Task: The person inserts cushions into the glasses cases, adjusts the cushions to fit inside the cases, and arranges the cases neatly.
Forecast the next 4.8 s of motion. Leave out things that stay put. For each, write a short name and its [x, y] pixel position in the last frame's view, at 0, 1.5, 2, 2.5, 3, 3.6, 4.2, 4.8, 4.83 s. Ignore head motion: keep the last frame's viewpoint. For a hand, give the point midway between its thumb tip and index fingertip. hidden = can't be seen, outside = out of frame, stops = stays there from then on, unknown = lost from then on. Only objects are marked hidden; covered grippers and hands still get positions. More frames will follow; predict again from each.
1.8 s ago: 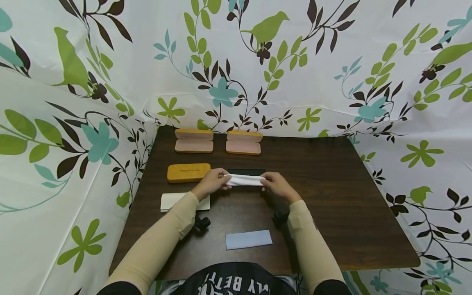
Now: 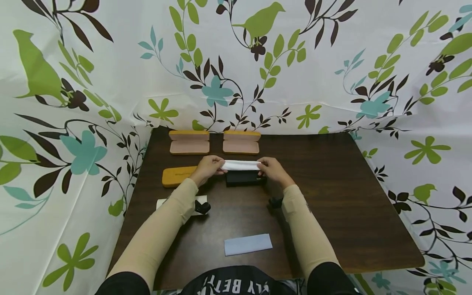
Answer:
white folded cloth: [241, 166] [240, 157] [240, 154] [239, 152] [240, 149] stops
left hand: [223, 162] [221, 154] [221, 151] [221, 150] [222, 146] [219, 139] [224, 132] stops
right hand: [255, 165] [254, 157] [254, 154] [254, 153] [253, 148] [257, 141] [256, 132] [255, 136] [255, 136]

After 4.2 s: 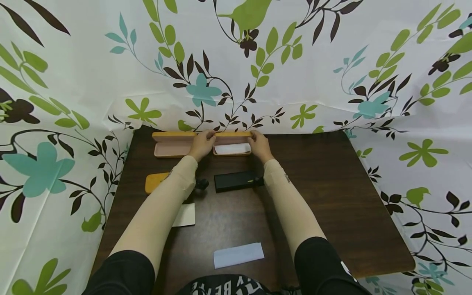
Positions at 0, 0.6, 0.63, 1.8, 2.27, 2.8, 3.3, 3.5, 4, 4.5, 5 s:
left hand: [212, 133] [214, 137] [214, 137] [214, 142] [213, 143] [214, 144] [215, 145] [215, 146] [214, 147] [215, 151] [212, 153]
right hand: [247, 133] [246, 137] [246, 137] [245, 142] [246, 143] [246, 143] [245, 144] [245, 144] stops

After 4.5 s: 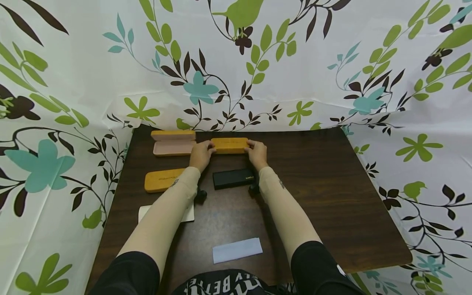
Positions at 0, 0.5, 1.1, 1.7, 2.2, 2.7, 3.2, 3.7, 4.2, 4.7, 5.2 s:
light blue folded cloth: [237, 250] [237, 250] [237, 250] [237, 250] [237, 250] [235, 249] [231, 234] [228, 224] [218, 212] [208, 208] [199, 210]
left hand: [213, 148] [211, 151] [209, 177] [211, 251] [211, 259] [208, 258] [210, 240] [206, 228] [195, 215] [184, 209] [176, 209]
right hand: [243, 144] [244, 145] [248, 164] [252, 242] [255, 250] [254, 249] [246, 234] [243, 223] [233, 212] [223, 208] [212, 206]

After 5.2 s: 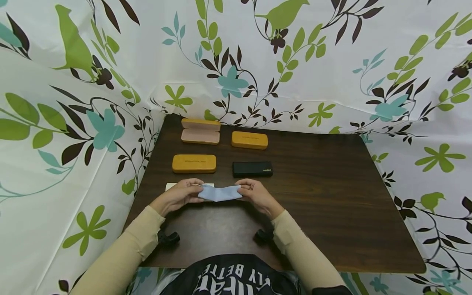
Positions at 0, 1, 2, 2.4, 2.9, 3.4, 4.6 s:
light blue folded cloth: [220, 193] [213, 183] [210, 171] [209, 166] [209, 162] [208, 158] [203, 148]
left hand: [202, 189] [195, 177] [190, 165] [190, 161] [189, 155] [189, 152] [183, 142]
right hand: [233, 190] [227, 181] [224, 168] [223, 163] [222, 158] [222, 155] [217, 145]

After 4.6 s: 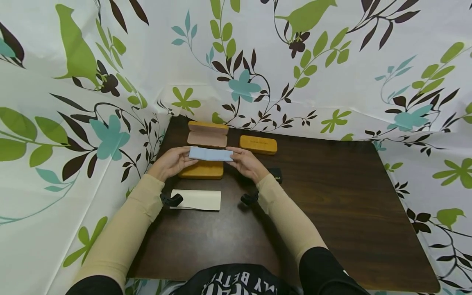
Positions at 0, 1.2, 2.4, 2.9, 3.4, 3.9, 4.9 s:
light blue folded cloth: [211, 154] [207, 146] [207, 140] [207, 140] [207, 140] [207, 140] hidden
left hand: [190, 147] [184, 139] [178, 123] [187, 128] [187, 132] [186, 133] [186, 137]
right hand: [225, 151] [220, 142] [226, 125] [220, 130] [219, 133] [219, 135] [219, 139]

